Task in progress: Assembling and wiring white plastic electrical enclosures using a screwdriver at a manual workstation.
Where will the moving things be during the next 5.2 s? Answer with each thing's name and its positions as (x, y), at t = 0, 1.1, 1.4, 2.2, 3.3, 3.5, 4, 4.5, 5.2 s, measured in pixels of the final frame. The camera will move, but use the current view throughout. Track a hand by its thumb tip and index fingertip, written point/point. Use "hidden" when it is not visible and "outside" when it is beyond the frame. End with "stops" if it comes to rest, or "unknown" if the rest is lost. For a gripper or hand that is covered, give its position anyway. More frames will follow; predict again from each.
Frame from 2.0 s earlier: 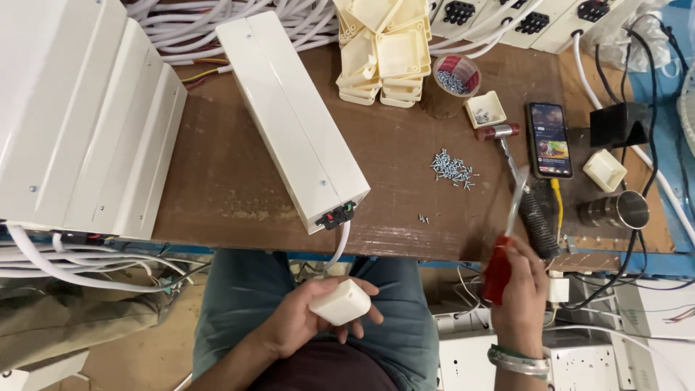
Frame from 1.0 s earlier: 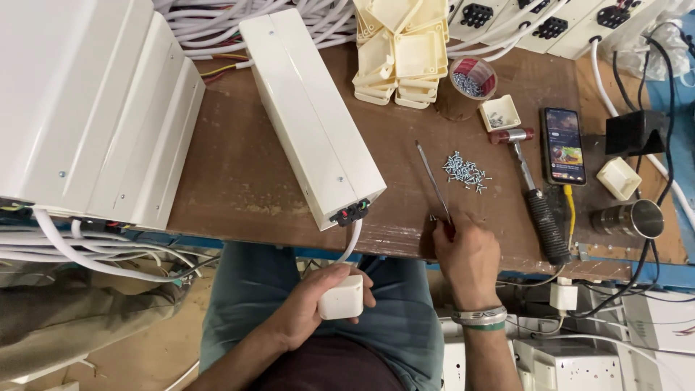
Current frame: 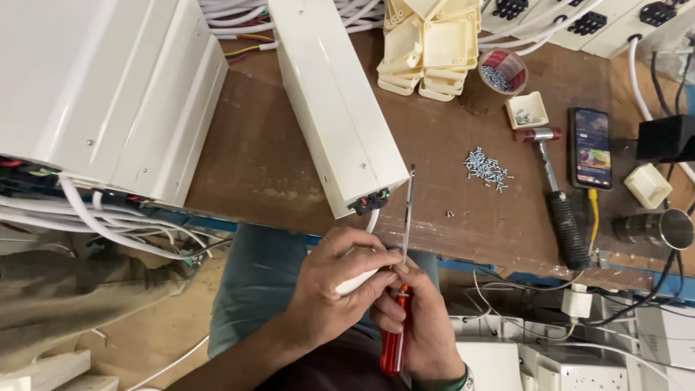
red-handled screwdriver: (403, 272) (334, 288) (334, 287) (341, 275) (336, 252) (335, 252) (328, 253) (324, 257) (324, 250)
cream plastic terminal cover: (354, 282) (255, 227) (251, 225) (273, 228) (263, 242) (272, 242) (236, 183) (228, 185) (238, 208)
small silver screw: (413, 167) (259, 198) (259, 196) (263, 177) (271, 159) (270, 163) (256, 165) (254, 170) (258, 164)
left hand: (394, 276)/(396, 256) (240, 194)/(256, 198) (241, 192)/(259, 197) (236, 190)/(281, 185) (231, 204)/(272, 199) (260, 236)/(274, 206) (247, 188)/(223, 149) (236, 198)/(227, 186) (237, 209)/(231, 187)
right hand: (406, 265)/(398, 267) (349, 329)/(340, 307) (348, 328)/(341, 307) (371, 291)/(344, 306) (350, 291)/(340, 277) (349, 292)/(342, 278) (339, 292)/(337, 275) (335, 292)/(332, 277) (332, 290)/(332, 270)

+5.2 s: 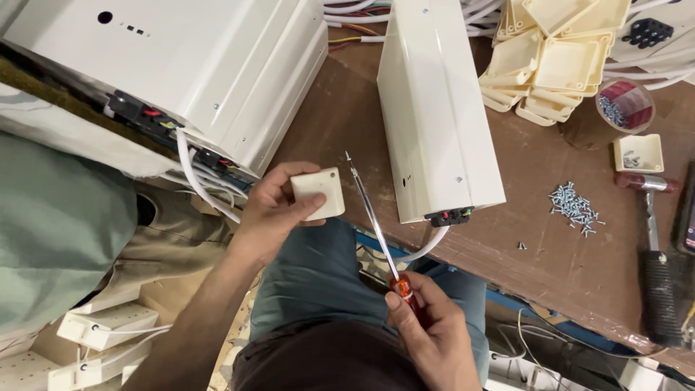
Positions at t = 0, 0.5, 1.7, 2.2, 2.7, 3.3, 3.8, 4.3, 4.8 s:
red-handled screwdriver: (389, 258) (392, 258) (393, 270) (399, 270) (424, 336) (524, 352) (510, 347) (507, 343) (502, 351)
cream plastic terminal cover: (318, 194) (316, 220) (326, 169) (338, 190) (360, 261) (489, 237) (471, 230) stops
small silver screw: (346, 155) (353, 156) (347, 177) hidden hidden hidden hidden hidden hidden
left hand: (318, 195)/(317, 172) (299, 176)/(316, 184) (307, 172)/(320, 164) (328, 197)/(324, 173) (352, 270)/(346, 274) (476, 244)/(457, 247) (468, 237)/(448, 247) (460, 239)/(451, 244) (462, 237)/(460, 239)
right hand: (389, 301)/(391, 280) (392, 300)/(393, 282) (401, 319)/(402, 286) (401, 316)/(419, 283) (438, 375)/(455, 344) outside/(548, 376) outside/(525, 372) outside/(527, 377) outside/(499, 382)

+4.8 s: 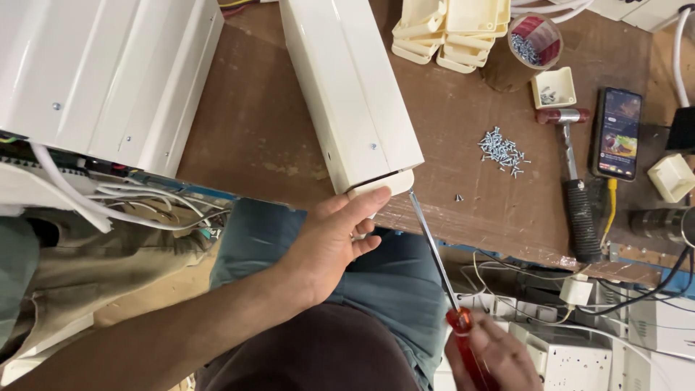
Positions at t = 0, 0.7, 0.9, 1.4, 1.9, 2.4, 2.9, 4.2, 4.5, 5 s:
red-handled screwdriver: (451, 293) (457, 287) (449, 292) (442, 295) (440, 292) (445, 299) (436, 301) (456, 314) (414, 313) (402, 306)
small silver screw: hidden hidden hidden hidden hidden hidden (465, 212) (443, 226) (365, 238) (337, 227)
left hand: (379, 196)/(384, 198) (380, 198)/(384, 201) (378, 195)/(383, 199) (379, 197)/(385, 199) (399, 226)/(424, 230) (416, 219)/(432, 226) (418, 230)/(432, 231) (414, 265)/(416, 257) (331, 227)/(347, 226) (327, 217)/(340, 221)
right hand: (469, 331)/(453, 323) (465, 321)/(474, 307) (477, 318)/(450, 329) (465, 321)/(438, 321) (445, 316)/(446, 310) (448, 337)/(469, 313) (435, 339)/(430, 322) (452, 341)/(456, 332) (418, 351)/(425, 330) (407, 341)/(413, 318)

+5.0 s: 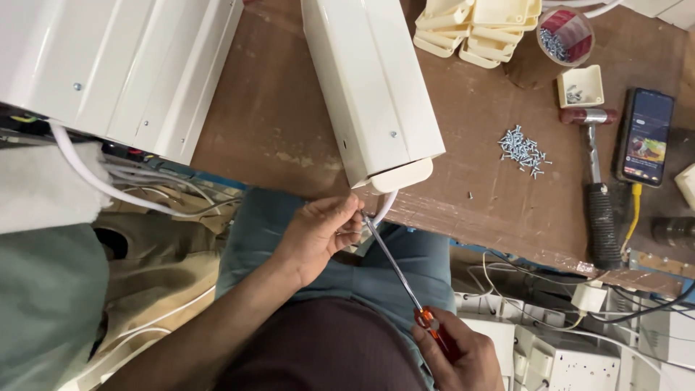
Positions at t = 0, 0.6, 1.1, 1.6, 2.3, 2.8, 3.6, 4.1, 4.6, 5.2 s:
red-handled screwdriver: (413, 296) (420, 292) (411, 296) (424, 290) (432, 277) (442, 281) (434, 277) (431, 280) (435, 274) (431, 279)
cream plastic terminal cover: (402, 176) (402, 176) (402, 176) (410, 160) (417, 166) (417, 169) (409, 168) (410, 168) (410, 170) (429, 174)
left hand: (347, 202)/(360, 207) (353, 203)/(360, 212) (357, 199)/(372, 203) (382, 168)/(399, 173) (403, 175)/(409, 170) (407, 179)/(412, 172) (396, 174)/(418, 173) (400, 175)/(412, 190) (405, 181)/(405, 180) (400, 214)/(422, 209)
right hand: (416, 331)/(423, 309) (426, 316)/(438, 296) (418, 330)/(415, 318) (426, 324)/(423, 312) (434, 311)/(449, 287) (447, 312)/(452, 291) (435, 308)/(446, 289) (442, 307)/(428, 292) (429, 298)/(453, 285) (446, 309)/(430, 292)

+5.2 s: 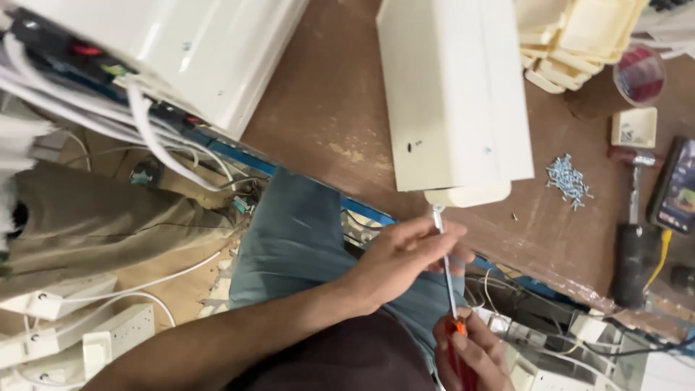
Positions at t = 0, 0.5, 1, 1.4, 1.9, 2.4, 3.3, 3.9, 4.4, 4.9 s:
red-handled screwdriver: (453, 304) (443, 306) (440, 306) (434, 308) (462, 312) (458, 310) (464, 311) stops
white enclosure with cable: (454, 79) (454, 79) (454, 79) (454, 79) (470, 81) (465, 84) (490, 83) (460, 87) (446, 88) (451, 85)
left hand: (445, 237)/(464, 235) (444, 242)/(445, 246) (441, 241)/(447, 249) (439, 240)/(449, 251) (454, 228)/(473, 240) (457, 229)/(466, 237) (420, 173)/(424, 168) outside outside outside
right hand: (466, 338)/(449, 317) (439, 347)/(456, 327) (447, 342)/(442, 330) (428, 345)/(435, 333) (453, 350)/(482, 332) (476, 338)/(448, 325) (460, 341)/(481, 324) (465, 345)/(482, 323) (457, 344)/(468, 326) (471, 347)/(465, 335)

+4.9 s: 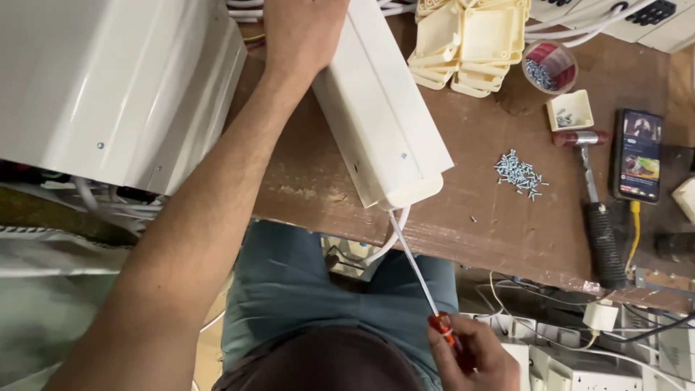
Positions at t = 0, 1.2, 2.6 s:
red-handled screwdriver: (430, 300) (426, 303) (461, 309)
left hand: outside/(338, 4) outside outside
right hand: (438, 331)/(437, 322) (444, 333)/(434, 329) (465, 347)/(474, 331)

